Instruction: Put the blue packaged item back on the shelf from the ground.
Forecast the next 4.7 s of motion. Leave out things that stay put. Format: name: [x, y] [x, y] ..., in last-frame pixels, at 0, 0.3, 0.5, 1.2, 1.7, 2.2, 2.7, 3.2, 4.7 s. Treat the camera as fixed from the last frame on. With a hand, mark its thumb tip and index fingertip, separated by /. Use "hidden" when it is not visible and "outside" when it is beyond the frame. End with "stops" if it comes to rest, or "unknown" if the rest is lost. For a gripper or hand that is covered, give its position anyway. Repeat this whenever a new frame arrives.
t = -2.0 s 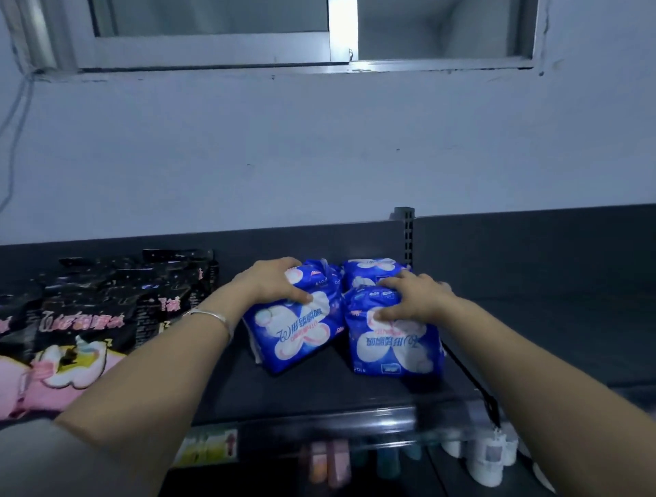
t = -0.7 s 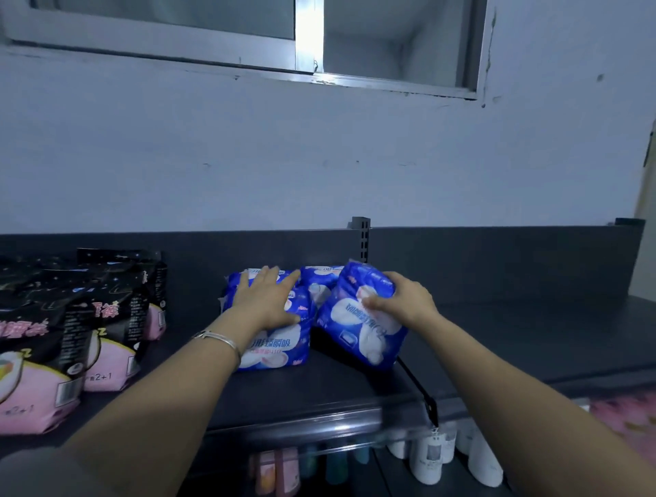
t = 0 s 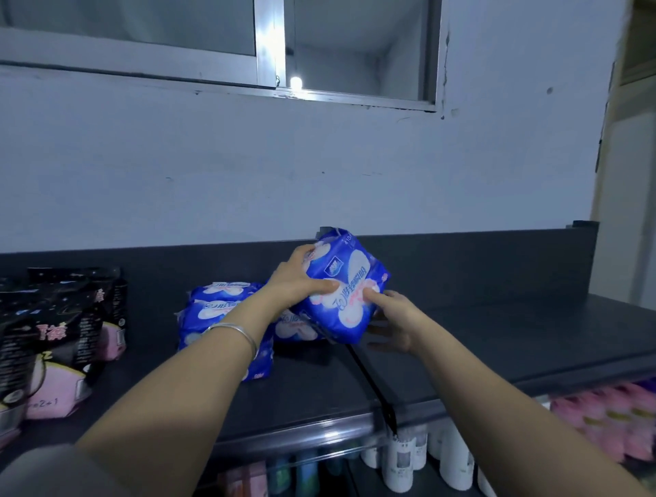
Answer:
dark blue sanitary pad pack: [341, 286] [330, 336] [335, 349] [320, 330] [317, 333] [321, 320] stops
left hand: [342, 285]/[318, 248] [339, 331]/[338, 285] [342, 340]/[336, 297] [247, 338]/[253, 297] [256, 334]/[257, 297] [271, 350]/[271, 340] [267, 488]/[265, 455] outside outside
right hand: [361, 289]/[365, 296] [355, 337]/[354, 280] [349, 350]/[348, 303] [329, 332]/[336, 293] [319, 326]/[328, 280] [310, 371]/[315, 358] [335, 455]/[329, 418] outside outside

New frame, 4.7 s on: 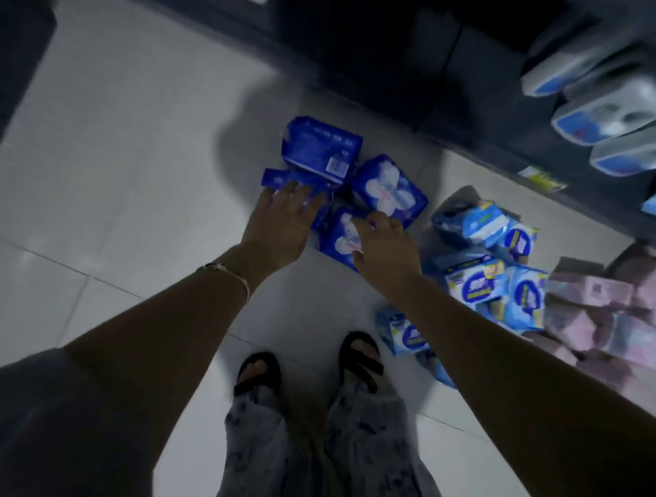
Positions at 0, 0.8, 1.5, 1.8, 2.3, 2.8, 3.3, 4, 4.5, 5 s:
dark blue sanitary pad pack: [297, 197] [279, 190] hidden hidden hidden hidden hidden hidden hidden hidden
left hand: [298, 232]/[315, 189] [304, 227]/[313, 167] unknown
right hand: [355, 249]/[356, 211] [339, 251]/[347, 192] unknown

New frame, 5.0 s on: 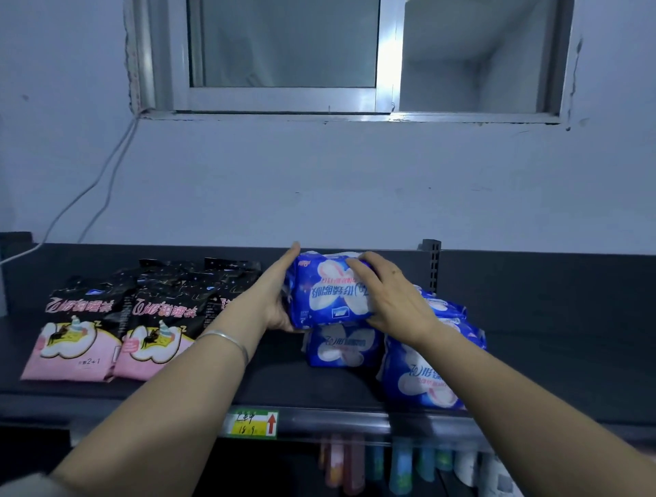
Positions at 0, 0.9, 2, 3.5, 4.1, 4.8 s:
dark blue sanitary pad pack: [330, 290] [332, 321] [316, 318] [360, 360] [367, 365] [367, 365]
dark blue sanitary pad pack: [430, 367] [430, 367] [430, 367] [453, 365] [468, 376] [468, 376]
left hand: [307, 246]/[320, 278] [319, 302]/[318, 237] [310, 320]/[312, 274] [384, 354]/[389, 315] [383, 385]/[392, 365] outside
right hand: [365, 313]/[350, 258] [351, 326]/[352, 258] [382, 286]/[380, 268] [440, 349]/[427, 323] [462, 394]/[465, 369] outside

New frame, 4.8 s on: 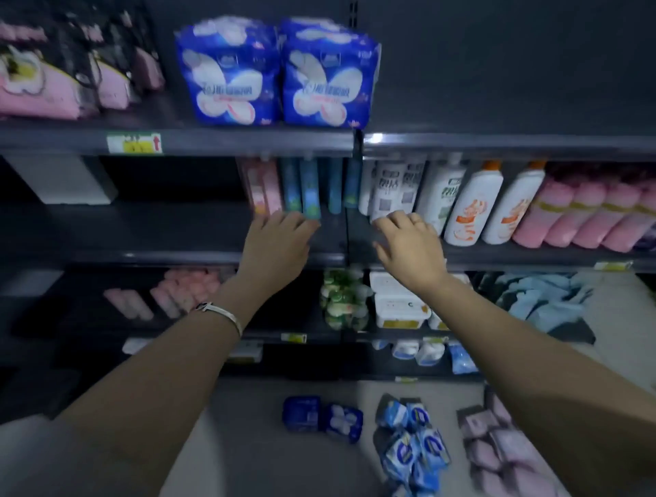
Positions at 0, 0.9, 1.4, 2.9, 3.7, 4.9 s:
dark blue sanitary pad pack: [302, 413] [302, 413] [301, 409] [245, 284] outside outside
dark blue sanitary pad pack: [343, 421] [343, 421] [337, 416] [345, 292] outside outside
left hand: [298, 248]/[309, 227] [305, 415]/[311, 389] [312, 422]/[315, 394] [277, 284]/[272, 220] outside outside
right hand: [376, 238]/[377, 221] [354, 409]/[349, 388] [334, 431]/[334, 400] [340, 290]/[333, 238] outside outside

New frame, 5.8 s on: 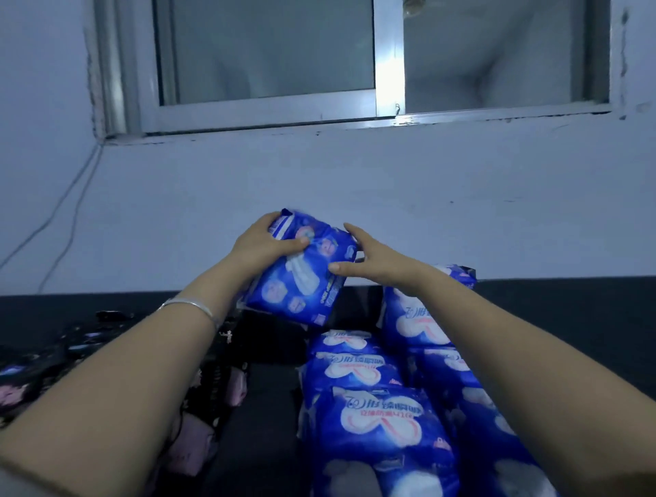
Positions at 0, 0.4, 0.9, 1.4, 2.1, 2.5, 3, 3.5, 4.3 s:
dark blue sanitary pad pack: [300, 268] [301, 265] [325, 275] [319, 276] [352, 308] [349, 309] [323, 309] [329, 293] [329, 293]
left hand: [314, 241]/[286, 213] [310, 292]/[298, 229] [291, 256]/[275, 230] [292, 265]/[278, 244] [335, 320]/[311, 267] [349, 298]/[343, 265] [344, 299]/[338, 260] [418, 377]/[413, 342] unknown
right hand: [328, 263]/[346, 225] [330, 215]/[319, 252] [340, 254]/[349, 244] [326, 267]/[334, 247] [362, 294]/[361, 270] [411, 271]/[428, 263] [411, 292]/[417, 260] [472, 365]/[462, 324] unknown

